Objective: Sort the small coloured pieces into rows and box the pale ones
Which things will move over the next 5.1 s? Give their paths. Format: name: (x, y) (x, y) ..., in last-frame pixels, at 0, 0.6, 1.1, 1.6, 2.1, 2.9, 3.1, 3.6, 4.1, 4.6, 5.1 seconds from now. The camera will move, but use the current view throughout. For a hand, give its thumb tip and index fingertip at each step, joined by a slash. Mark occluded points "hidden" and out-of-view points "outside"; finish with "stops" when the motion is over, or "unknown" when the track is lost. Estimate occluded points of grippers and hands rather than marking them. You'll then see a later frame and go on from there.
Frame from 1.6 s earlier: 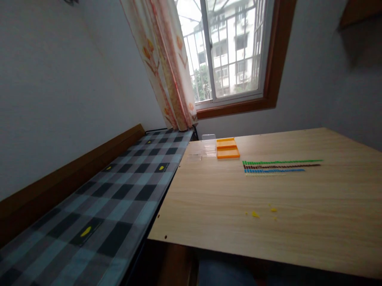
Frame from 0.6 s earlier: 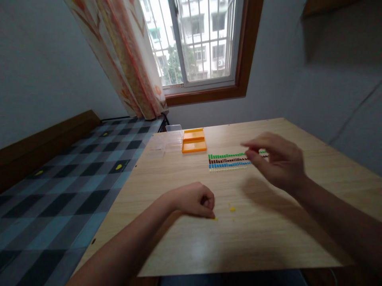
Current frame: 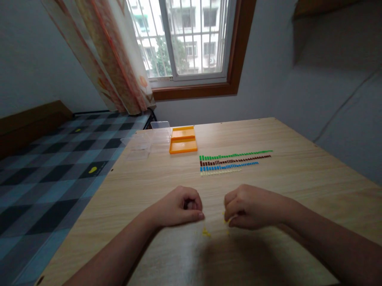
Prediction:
long yellow piece: (227, 222) (219, 206) (213, 191) (211, 190) (204, 180) stops
small yellow piece: hidden hidden hidden hidden hidden hidden hidden hidden (208, 233) (215, 225) (214, 212)
small yellow piece: hidden hidden hidden hidden hidden hidden hidden hidden hidden (210, 234) (200, 204)
left hand: (205, 218)/(198, 216) (202, 204)/(197, 208) (201, 197)/(206, 197) (201, 194)/(207, 192) (191, 180)/(197, 180) (192, 183)/(198, 184) (193, 183)/(198, 184) (193, 184)/(199, 186) (202, 234)/(206, 236) (203, 238)/(208, 236) (196, 202)/(199, 206)
right hand: (232, 222)/(231, 229) (223, 205)/(221, 209) (220, 189)/(216, 190) (219, 193)/(214, 194) (208, 183)/(204, 183) (215, 201)/(210, 203) (218, 236)/(215, 239) (215, 241)/(212, 242) (214, 233)/(212, 233) (216, 227)/(220, 226) (217, 202)/(216, 205)

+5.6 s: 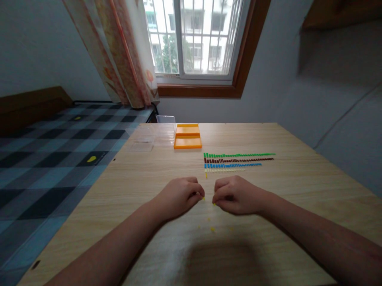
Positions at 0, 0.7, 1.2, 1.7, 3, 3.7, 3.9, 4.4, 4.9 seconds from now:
small yellow piece: (214, 204) (212, 195) (213, 189) (210, 181) (209, 177) stops
right hand: (219, 202)/(214, 206) (216, 195)/(213, 198) (220, 187)/(214, 189) (217, 183)/(212, 185) (215, 178)/(210, 180) stops

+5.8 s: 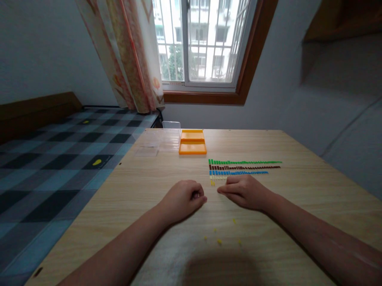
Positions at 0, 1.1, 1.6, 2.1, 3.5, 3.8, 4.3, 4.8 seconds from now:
small yellow piece: (218, 191) (217, 185) stops
small yellow piece: (220, 242) (220, 242) (220, 242) (220, 242) (223, 196) (225, 190) (224, 190) (219, 185)
tiny yellow piece: (205, 239) (205, 239) (205, 239) (205, 239) (206, 213) stops
left hand: (203, 200)/(201, 203) (203, 198)/(201, 203) (203, 199)/(201, 203) (205, 214)/(205, 214) (201, 211)/(205, 217) stops
right hand: (225, 193)/(218, 194) (223, 187)/(217, 188) (222, 186)/(217, 187) (225, 197)/(218, 197) (225, 197)/(226, 199) (226, 190)/(225, 192) (229, 192)/(226, 195) (224, 187)/(221, 190)

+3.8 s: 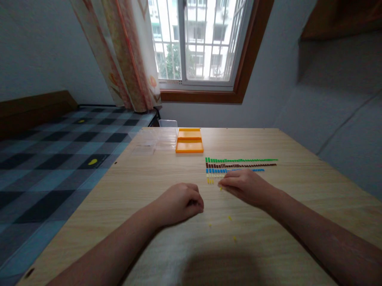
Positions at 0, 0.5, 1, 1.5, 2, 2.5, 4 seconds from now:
small yellow piece: (221, 188) (221, 189) (216, 183) stops
small yellow piece: (230, 218) (230, 218) (230, 218) (230, 218) (230, 218) (230, 219) (225, 188)
left hand: (198, 209)/(202, 214) (197, 209)/(202, 213) (196, 209)/(201, 214) (197, 209)/(202, 214) (199, 211)/(203, 213) (198, 204)/(199, 208) (200, 201)/(204, 205)
right hand: (223, 188)/(222, 190) (226, 190)/(223, 193) (221, 185)/(218, 189) (220, 184)/(217, 187) (230, 206)/(225, 211) (236, 219)/(234, 225) (229, 188)/(226, 193)

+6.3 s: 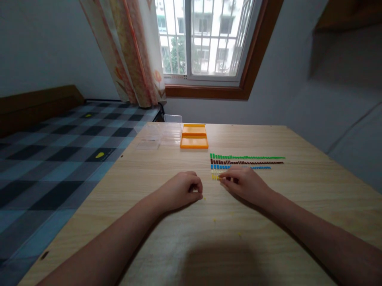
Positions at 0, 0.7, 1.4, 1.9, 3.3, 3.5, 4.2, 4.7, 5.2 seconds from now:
tiny yellow piece: (205, 199) (206, 200) (226, 179) stops
tiny yellow piece: (233, 214) (233, 214) (233, 214) (233, 214) (227, 213) (227, 211) (227, 179) stops
left hand: (196, 195)/(200, 197) (197, 185)/(193, 185) stops
right hand: (223, 181)/(219, 182) (209, 199)/(206, 203) (230, 178)/(228, 183) (226, 178)/(224, 181) (233, 211)/(230, 219) (231, 211)/(229, 216) (229, 178)/(227, 181) stops

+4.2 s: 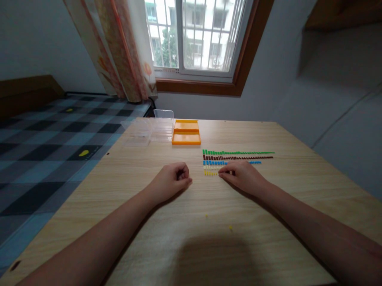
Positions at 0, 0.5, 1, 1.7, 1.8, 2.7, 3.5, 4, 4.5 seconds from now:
tiny yellow piece: (207, 216) (207, 216) (207, 216) (207, 216) (206, 215) (217, 187) (222, 175) stops
right hand: (221, 174)/(219, 177) (222, 174)/(220, 177) (221, 174)/(219, 177) (210, 217)/(207, 219) (210, 215)/(208, 220) (222, 186)/(218, 191) (225, 174)/(222, 177) (225, 174)/(221, 176) (238, 229)/(231, 230)

